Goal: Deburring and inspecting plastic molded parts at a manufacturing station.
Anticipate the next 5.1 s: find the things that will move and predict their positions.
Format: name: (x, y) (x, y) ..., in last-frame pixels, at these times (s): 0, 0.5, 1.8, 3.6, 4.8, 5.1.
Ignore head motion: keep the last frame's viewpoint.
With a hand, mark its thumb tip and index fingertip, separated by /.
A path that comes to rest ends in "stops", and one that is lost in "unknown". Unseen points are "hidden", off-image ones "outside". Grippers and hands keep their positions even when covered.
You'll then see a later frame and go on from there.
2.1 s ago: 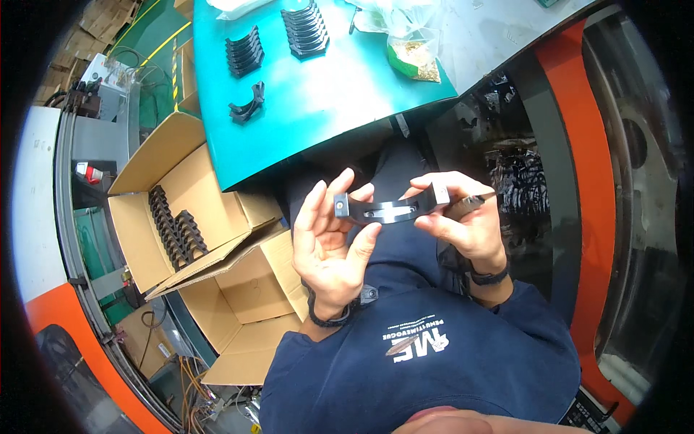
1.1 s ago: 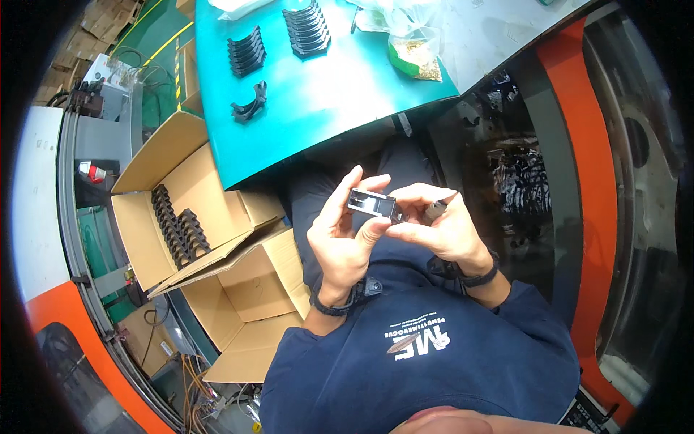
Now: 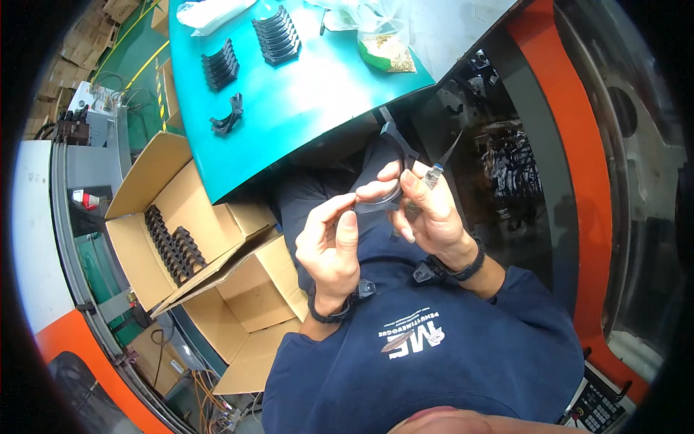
black curved plastic clamp: (401, 179) (317, 206) (323, 223) stops
deburring knife with taped handle: (434, 176) (416, 222) (389, 192) (388, 189) (375, 197) (375, 197)
left hand: (346, 215)/(348, 198) (338, 206)/(347, 187) (349, 207)/(345, 211) (349, 201)/(345, 213) (358, 199)/(345, 214) (358, 200)/(345, 215)
right hand: (408, 176)/(386, 175) (376, 214)/(368, 190) (379, 206)/(391, 160) (376, 204)/(390, 166) (389, 200)/(404, 194) unknown

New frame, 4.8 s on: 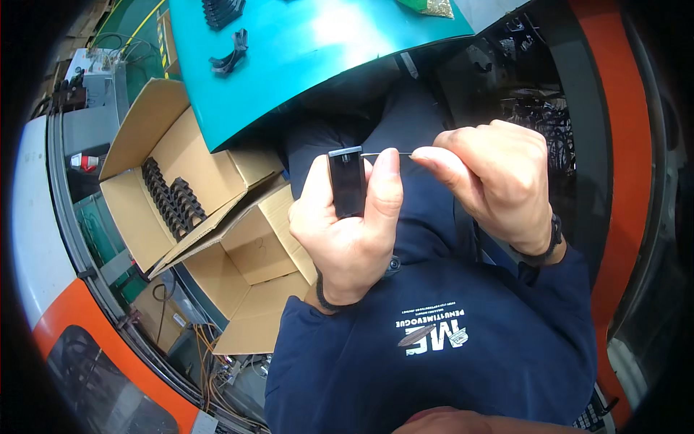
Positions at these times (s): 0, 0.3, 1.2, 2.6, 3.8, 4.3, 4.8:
deburring knife with taped handle: (410, 154) (410, 153) (411, 151) (411, 154) (442, 147) (429, 150) (429, 151)

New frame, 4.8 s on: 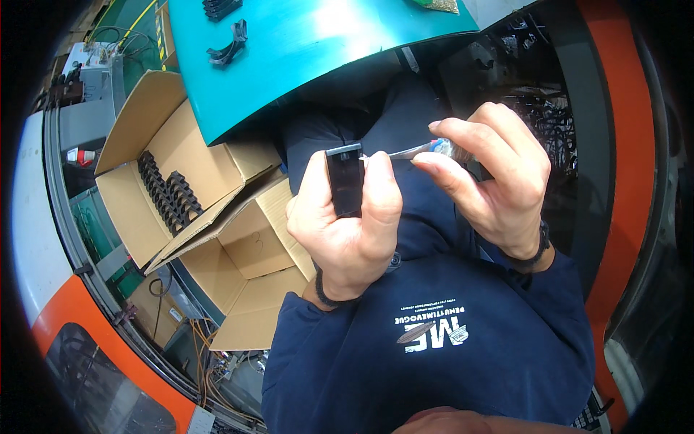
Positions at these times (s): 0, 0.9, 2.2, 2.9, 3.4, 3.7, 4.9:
black curved plastic clamp: (346, 181) (315, 1) outside stops
black curved plastic clamp: (233, 43) (233, 43) hidden (378, 168) (394, 146) (377, 163) (399, 137)
deburring knife with taped handle: (436, 148) (483, 129) (431, 86) (476, 125) (487, 147) (465, 157) (444, 131)
left hand: (381, 157)/(367, 174) (317, 12)/(309, 1) (345, 90)/(344, 78) (380, 199)/(307, 122) (369, 175)/(321, 123) (341, 157)/(321, 127) (402, 200)/(398, 176)
right hand: (424, 162)/(444, 124) (479, 130)/(487, 129) (416, 101)/(417, 87) (470, 106)/(405, 100) (413, 174)/(416, 130) (423, 186)/(399, 142) (427, 130)/(384, 143)

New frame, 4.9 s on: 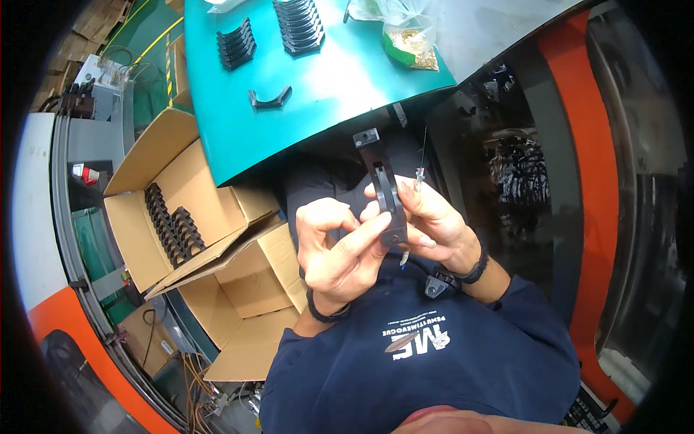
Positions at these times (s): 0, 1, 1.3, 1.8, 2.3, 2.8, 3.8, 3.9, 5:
black curved plastic clamp: (383, 187) (342, 214) (338, 215) (338, 213) (336, 213) (269, 122) (236, 89) (235, 88) (232, 78)
deburring knife with taped handle: (419, 180) (401, 185) (400, 184) (401, 182) (400, 180) (440, 162) (422, 168) (423, 169) (422, 174)
left hand: (387, 237)/(382, 217) (362, 211)/(349, 197) (361, 202)/(347, 195) (365, 197)/(348, 197) (365, 196)/(349, 197) (278, 112)/(282, 123) (241, 86)/(257, 97) (242, 86)/(256, 97) (249, 75)/(255, 80)
right hand: (405, 180)/(372, 191) (391, 202)/(404, 154) (390, 201)/(403, 155) (389, 201)/(405, 154) (391, 197)/(405, 152) (431, 169)/(441, 149) (420, 173)/(428, 161) (420, 173)/(428, 161) (417, 177)/(425, 165)

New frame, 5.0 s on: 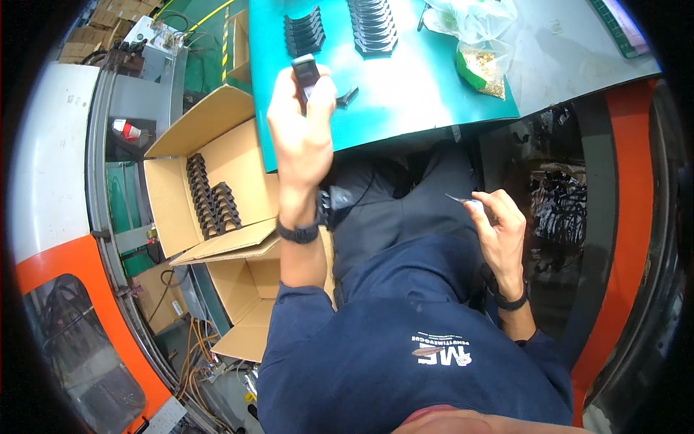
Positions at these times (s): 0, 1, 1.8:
black curved plastic clamp: (307, 75) (305, 59) (305, 59)
black curved plastic clamp: (345, 100) (333, 104) (455, 229)
deburring knife with taped handle: (474, 205) (466, 202) (506, 237)
left hand: (327, 77)/(330, 81) (331, 110)/(325, 98) (447, 245)/(459, 219)
right hand: (469, 207)/(478, 197) (461, 205)/(468, 195) (462, 246)/(483, 188)

